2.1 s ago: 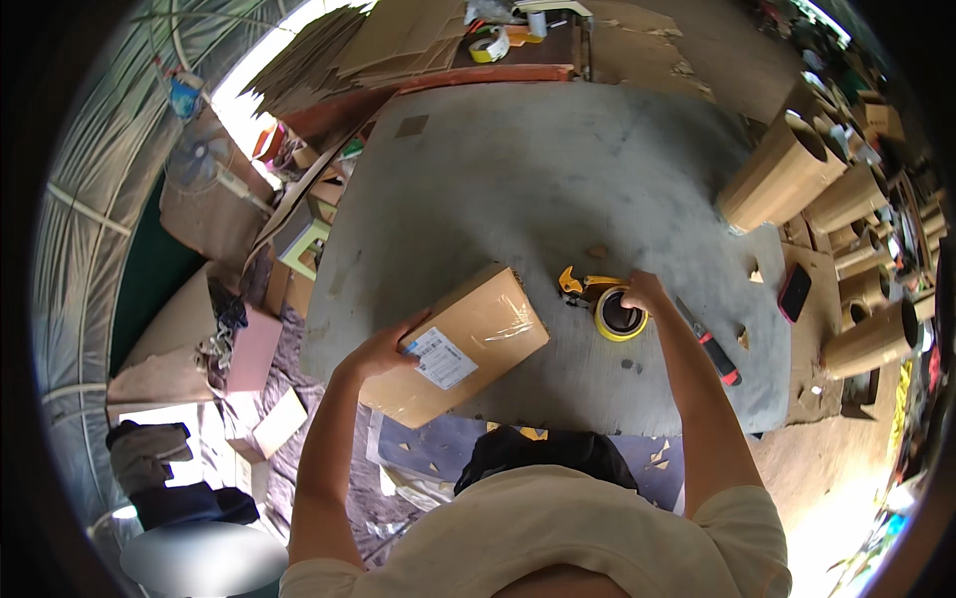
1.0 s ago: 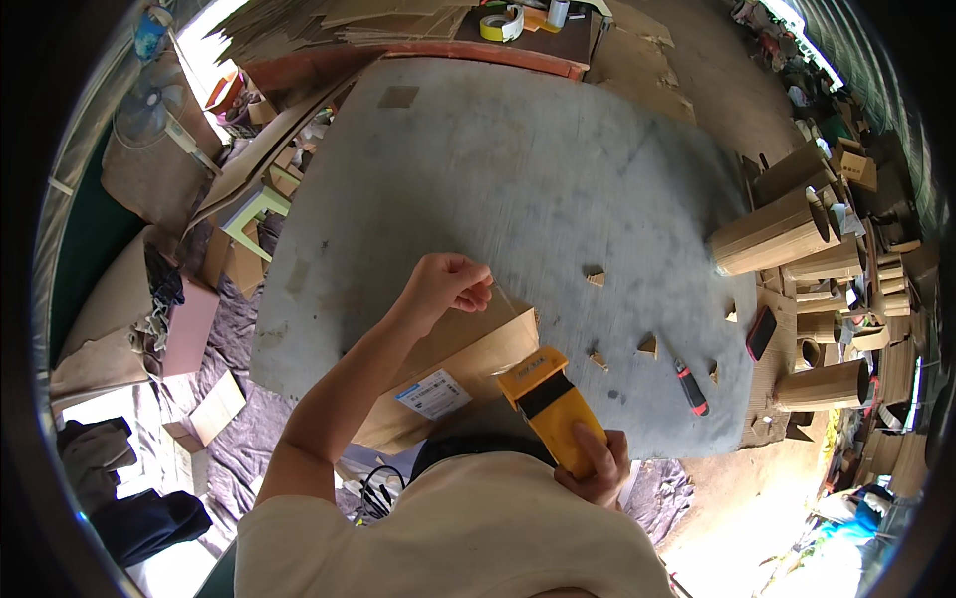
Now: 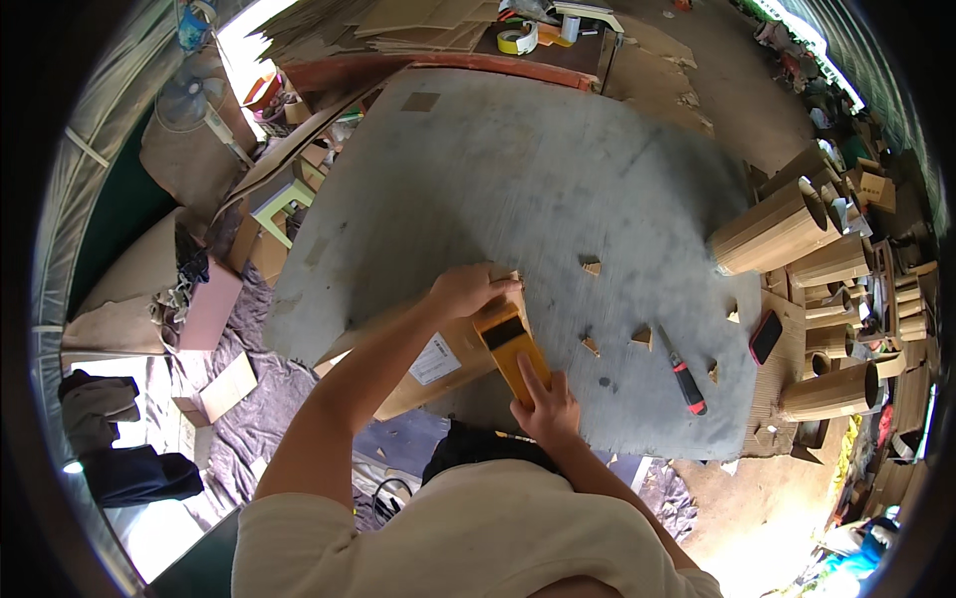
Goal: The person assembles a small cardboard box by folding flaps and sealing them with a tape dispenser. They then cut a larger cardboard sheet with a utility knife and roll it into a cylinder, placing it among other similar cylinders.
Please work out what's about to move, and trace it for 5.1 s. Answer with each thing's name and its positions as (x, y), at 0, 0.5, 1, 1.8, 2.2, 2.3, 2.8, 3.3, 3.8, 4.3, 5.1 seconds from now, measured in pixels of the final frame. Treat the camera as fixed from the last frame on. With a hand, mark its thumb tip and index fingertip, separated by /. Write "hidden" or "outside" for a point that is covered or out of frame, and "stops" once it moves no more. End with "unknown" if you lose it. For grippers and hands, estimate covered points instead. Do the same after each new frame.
triangular cardboard box with white label: (426, 351) (434, 324) (415, 251) (460, 343) (436, 272) (429, 258) (408, 241) (415, 237) (397, 191) (401, 172) (400, 225)
yellow tape dispenser: (512, 351) (517, 361) (482, 266) (533, 352) (539, 360) (536, 356) (484, 255) (496, 281) (484, 256) (464, 195) (563, 264)
left hand: (518, 282)/(497, 280) (497, 273)/(468, 250) (455, 191)/(448, 199) (528, 295)/(492, 288) (474, 193)/(446, 204) (467, 182)/(445, 194) (476, 215)/(458, 198) (466, 209)/(451, 189) (450, 150)/(427, 140) (441, 130)/(423, 127) (477, 186)/(458, 172)
right hand: (520, 402)/(521, 359) (518, 406)/(523, 365) (488, 318)/(489, 268) (533, 405)/(539, 361) (538, 407)/(544, 364) (534, 401)/(539, 357) (488, 309)/(491, 258) (497, 333)/(501, 280) (492, 309)/(494, 255) (470, 242)/(471, 200) (547, 309)/(569, 273)

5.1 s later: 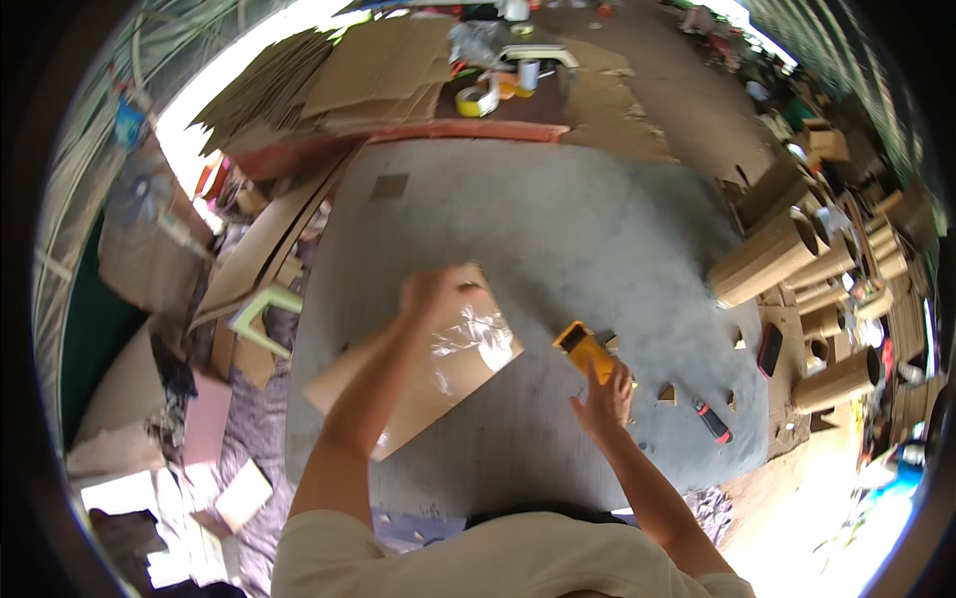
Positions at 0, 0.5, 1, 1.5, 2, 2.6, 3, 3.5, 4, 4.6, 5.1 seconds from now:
triangular cardboard box with white label: (421, 363) (424, 386) (440, 374) (439, 389) (446, 394) (446, 422) (439, 435) (542, 459) (575, 478) (561, 473) (547, 482)
yellow tape dispenser: (587, 356) (565, 416) (565, 416) (565, 416) (565, 416) (565, 416) (615, 379) (645, 383) stops
left hand: (482, 291)/(457, 275) (348, 397)/(324, 389) (359, 426)/(366, 407) (356, 453)/(363, 423) (375, 455)/(365, 429) (378, 466)/(358, 442) (346, 449)/(335, 422) (438, 490)/(430, 450) (452, 521)/(446, 480) (444, 419)/(458, 411) (461, 392)/(480, 395)
right hand: (574, 396)/(589, 358) (534, 352)/(550, 322) (518, 297)/(520, 297) (584, 405)/(567, 359) (589, 414)/(571, 365) (581, 435)/(567, 409) (622, 404)/(626, 393) (656, 436)/(636, 422) (676, 498)/(658, 467) (662, 498)/(641, 485) (578, 547)/(601, 529)

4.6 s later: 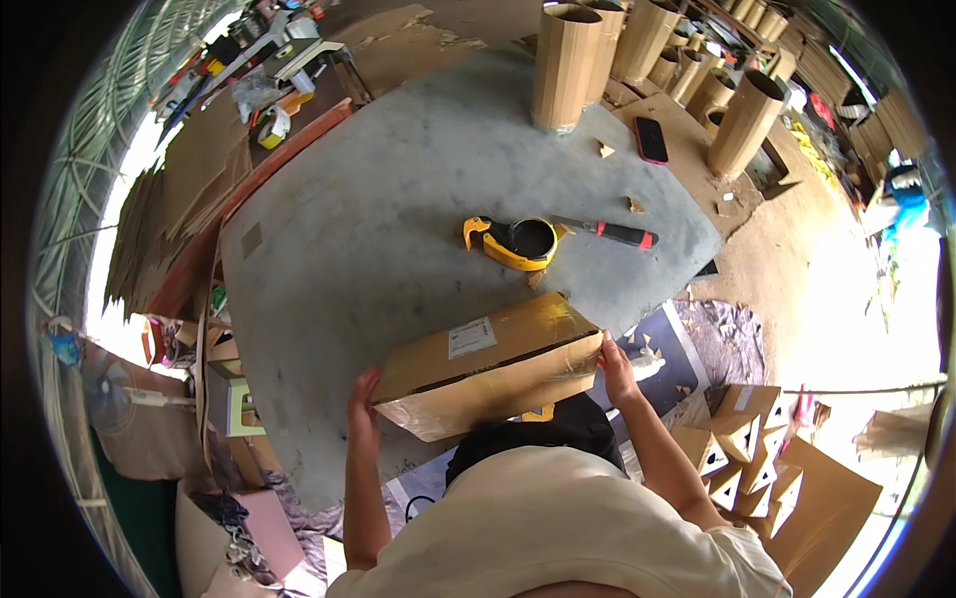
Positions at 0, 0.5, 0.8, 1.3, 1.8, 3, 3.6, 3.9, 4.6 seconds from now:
triangular cardboard box with white label: (487, 368) (492, 384) (631, 442) (684, 565) (701, 536) hidden hidden hidden hidden
large creased cardboard sheet: (206, 358) (206, 358) (206, 358) (206, 358) (206, 358) (206, 358) (206, 358) (211, 350) (250, 353)
smaller flat cardboard sheet: (199, 370) (199, 370) (199, 370) (199, 370) (199, 370) (199, 370) (199, 370) (199, 370) (180, 367)
left hand: (360, 381)/(376, 369) (370, 353)/(394, 346) (507, 351)/(523, 359) (576, 453)/(568, 446) (545, 453)/(536, 440) (449, 428)/(455, 435) (269, 407)/(244, 403) (224, 363)/(220, 360) (296, 400)/(293, 398)
right hand: (608, 334)/(585, 335) (554, 430)/(577, 400) (634, 530)/(666, 525) (677, 561)/(674, 560) (695, 543)/(701, 537) (594, 333)/(600, 308) (483, 383)/(481, 366) (463, 423)/(461, 406) (382, 351)/(384, 327)

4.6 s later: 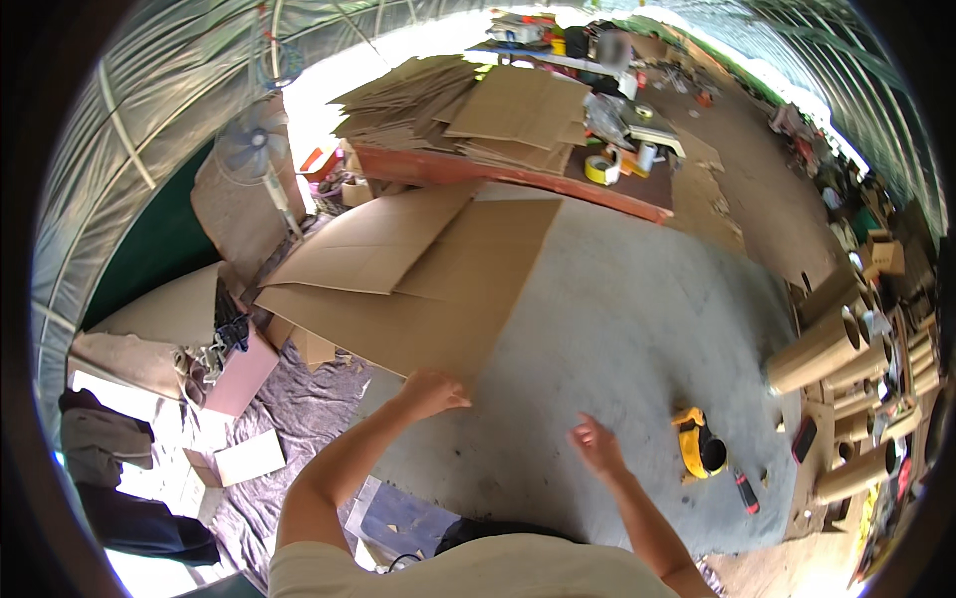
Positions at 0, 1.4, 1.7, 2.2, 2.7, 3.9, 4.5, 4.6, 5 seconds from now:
yellow tape dispenser: (698, 444) (698, 444) (691, 435) (792, 472) stops
red and black utility knife: (744, 487) (744, 487) (744, 487) (744, 487) (744, 487) (744, 487) (744, 487) (739, 490) (766, 444)
large creased cardboard sheet: (433, 299) (524, 357) (556, 361) (555, 353) hidden hidden (600, 400) (601, 402) (595, 419)
smaller flat cardboard sheet: (373, 239) (497, 235) stops
left hand: (451, 387)/(448, 380) (483, 452)/(491, 448) (521, 465)/(527, 459) (516, 473)/(524, 470) unknown
right hand: (569, 434)/(580, 417) (637, 439)/(634, 438) (681, 453)/(693, 448) (753, 470)/(766, 463) (652, 406)/(674, 392) (824, 552)/(826, 545) (751, 520)/(760, 505) (722, 515)/(731, 494) (752, 456)/(754, 449)

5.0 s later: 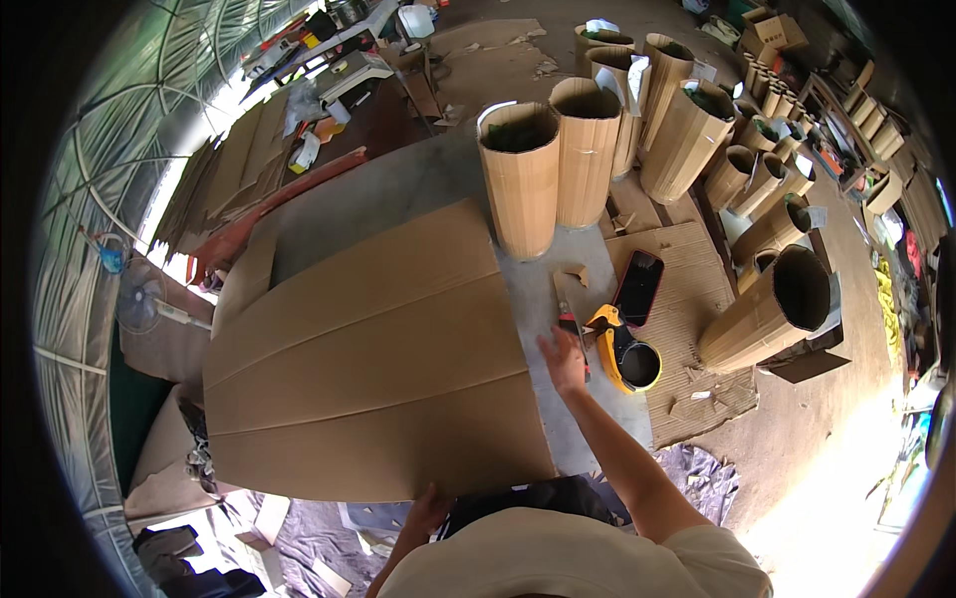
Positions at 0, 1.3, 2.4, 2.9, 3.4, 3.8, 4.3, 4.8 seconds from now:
red and black utility knife: (569, 324) (569, 323) (569, 323) (569, 323) (569, 323) (568, 325) (489, 377) (383, 327)
large creased cardboard sheet: (381, 366) (389, 385) (389, 385) (389, 385) (389, 385) (389, 385) (389, 385) (378, 374)
cardboard cylinder with taped end: (521, 179) (392, 277) (439, 196) (443, 201) (443, 211) (419, 243) (417, 235) (417, 235)
left hand: (430, 482)/(437, 472) (359, 328)/(341, 321) (344, 298)/(338, 297) (349, 298)/(344, 297) (350, 295)/(346, 295) (359, 294)/(354, 291) (353, 272)/(344, 264) (370, 268)/(367, 264)
right hand: (541, 350)/(552, 336) (465, 251)/(490, 239) (464, 255)/(484, 236) (477, 254)/(491, 238) (476, 256)/(492, 239) (557, 352)/(570, 325) (482, 390)/(494, 377) (382, 355)/(388, 333)

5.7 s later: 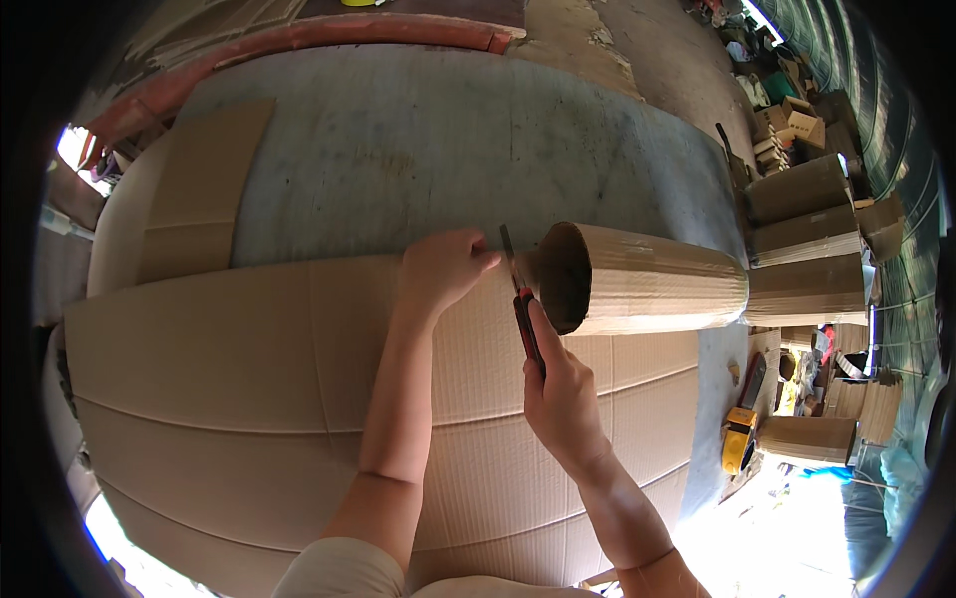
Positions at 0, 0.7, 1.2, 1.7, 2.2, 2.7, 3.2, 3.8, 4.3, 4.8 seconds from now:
red and black utility knife: (524, 300) (517, 281) (532, 344) (545, 434) (545, 471) (542, 487) (549, 532) (549, 532) (545, 573) (544, 594)
large creased cardboard sheet: (418, 419) (409, 418) (407, 411) (399, 424) (407, 425) (403, 427) (418, 436) (428, 437) (439, 451) (450, 459)
left hand: (494, 258)/(475, 259) (494, 239)/(477, 251) (490, 228)/(464, 244) (492, 215)/(458, 235) (490, 216)/(444, 225) (457, 219)/(395, 227) (466, 209)/(398, 211) (476, 189)/(398, 193) (471, 179)/(408, 183) (475, 163)/(400, 169)
right hand: (535, 358)/(542, 302) (536, 352)/(533, 287) (542, 394)/(540, 342) (553, 467)/(549, 420) (552, 509)/(552, 466) (548, 519)/(549, 478) (556, 562)/(552, 528) (553, 558)/(550, 525) outside/(550, 574) outside/(548, 590)

